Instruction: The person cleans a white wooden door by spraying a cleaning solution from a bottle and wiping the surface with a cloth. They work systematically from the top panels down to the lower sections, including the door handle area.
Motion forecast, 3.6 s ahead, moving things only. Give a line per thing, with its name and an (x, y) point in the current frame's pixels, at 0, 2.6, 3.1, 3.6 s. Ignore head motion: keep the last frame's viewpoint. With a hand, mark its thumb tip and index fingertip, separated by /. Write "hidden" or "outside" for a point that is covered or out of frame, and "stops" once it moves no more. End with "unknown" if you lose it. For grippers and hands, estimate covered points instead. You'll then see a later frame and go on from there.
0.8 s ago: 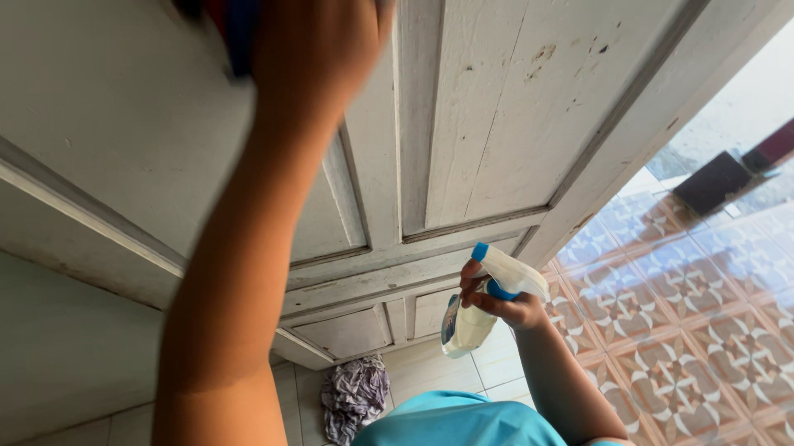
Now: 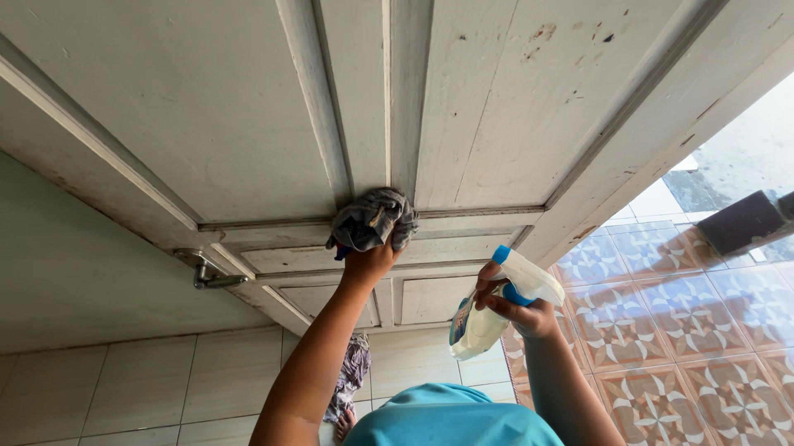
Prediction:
gray cloth with red and blue trim: (372, 222) hidden outside (393, 144)
spray bottle with blue nozzle: (494, 306) (474, 308) (476, 307) (484, 318)
right hand: (491, 303)/(489, 279) (468, 302)/(467, 279) (471, 308)/(464, 283) (477, 319)/(468, 295)

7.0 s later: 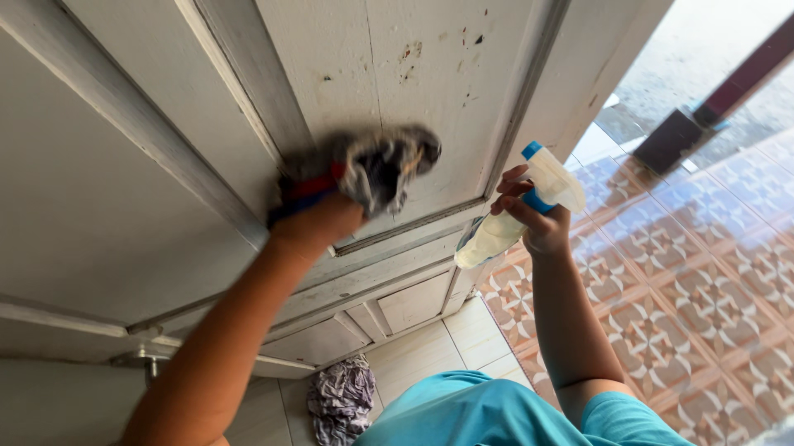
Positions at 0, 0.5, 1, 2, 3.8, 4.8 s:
gray cloth with red and blue trim: (366, 171) (337, 117) (296, 39) (384, 182) outside (403, 185)
spray bottle with blue nozzle: (515, 217) (520, 210) (509, 207) (513, 218) (515, 237) (517, 243)
right hand: (507, 204)/(512, 178) (513, 200)/(520, 171) (503, 198)/(507, 171) (507, 206)/(508, 179) (509, 230)/(510, 205) (512, 236)/(513, 210)

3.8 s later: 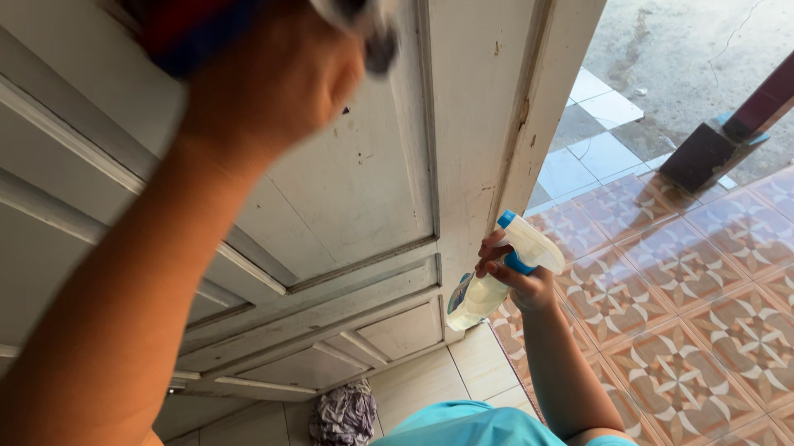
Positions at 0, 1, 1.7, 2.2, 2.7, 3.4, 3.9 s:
gray cloth with red and blue trim: (267, 22) (394, 218) (478, 44) (437, 95) (414, 119) (416, 239) (426, 196)
spray bottle with blue nozzle: (496, 276) (498, 283) (508, 288) (503, 293) (505, 301) (515, 323) (542, 292)
left hand: (345, 55)/(324, 78) (419, 238)/(438, 219) (435, 91)/(454, 25) (429, 146)/(457, 21) (441, 149)/(440, 112) (415, 201)/(405, 195) (389, 202)/(384, 196)
right hand: (490, 270)/(492, 244) (493, 275)/(495, 249) (501, 280)/(505, 254) (495, 286)/(499, 258) (499, 293)/(504, 266) (503, 312)/(505, 286) (531, 282)/(528, 258)

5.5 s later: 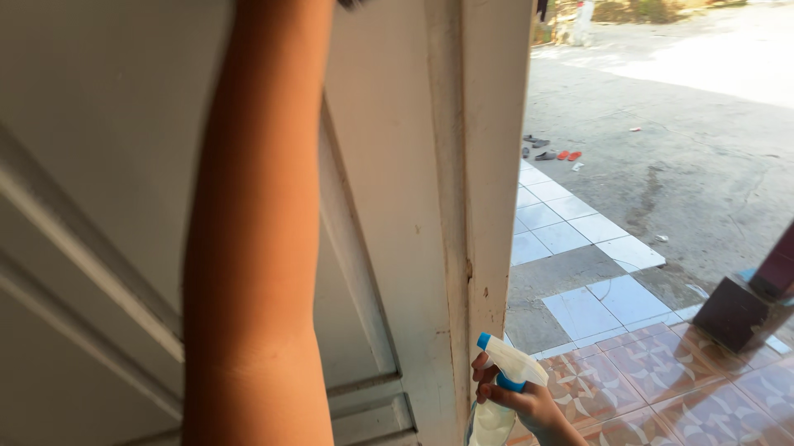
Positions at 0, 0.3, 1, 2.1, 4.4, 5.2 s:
gray cloth with red and blue trim: hidden hidden (369, 79) (430, 335) hidden (261, 317)
spray bottle with blue nozzle: (500, 396) (500, 400) (526, 390) (544, 366) (442, 324) (448, 312)
right hand: (486, 392)/(482, 367) (486, 397)/(484, 370) (514, 385)/(506, 359) (533, 357)/(524, 329) (442, 306)/(431, 283) (450, 291)/(440, 273)

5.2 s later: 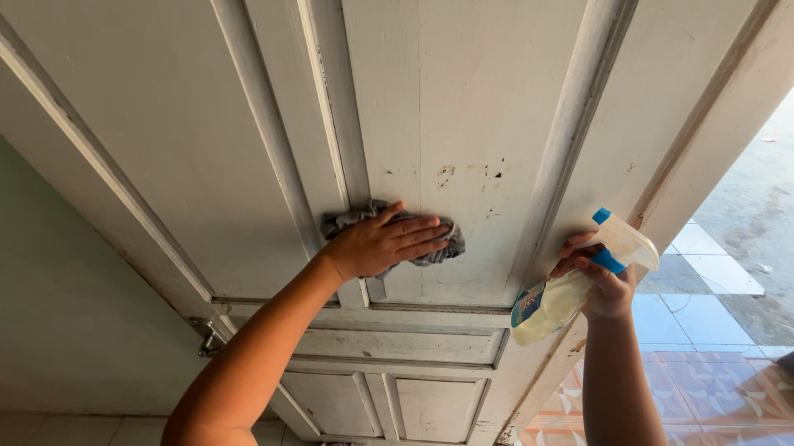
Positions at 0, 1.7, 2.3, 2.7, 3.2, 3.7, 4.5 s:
gray cloth with red and blue trim: (395, 235) outside (425, 220) (420, 278) (366, 119) outside (387, 1)
spray bottle with blue nozzle: (573, 285) (547, 330) (555, 319) (567, 318) (554, 316) (543, 333) (545, 340)
left hand: (410, 241)/(447, 239) outside (437, 237)/(494, 245) (441, 290)/(476, 287) (389, 112)/(427, 86) outside (468, 33)/outside
right hand: (583, 266)/(576, 245) (542, 323)/(533, 296) (551, 309)/(545, 282) (562, 309)/(554, 281) (550, 306)/(545, 280) (541, 319)/(541, 296) (549, 326)/(547, 301)

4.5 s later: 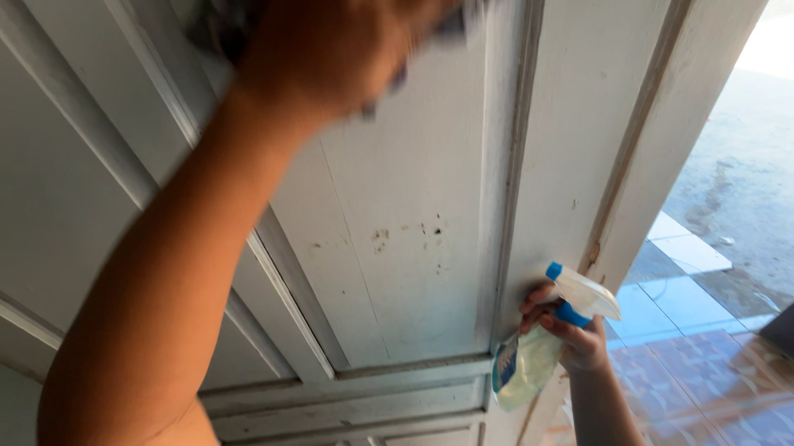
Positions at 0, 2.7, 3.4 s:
gray cloth with red and blue trim: (335, 31) hidden (314, 324)
spray bottle with blue nozzle: (546, 338) (560, 312) (546, 301)
right hand: (547, 324)/(540, 299) (564, 300)/(547, 285) (553, 286)/(536, 269)

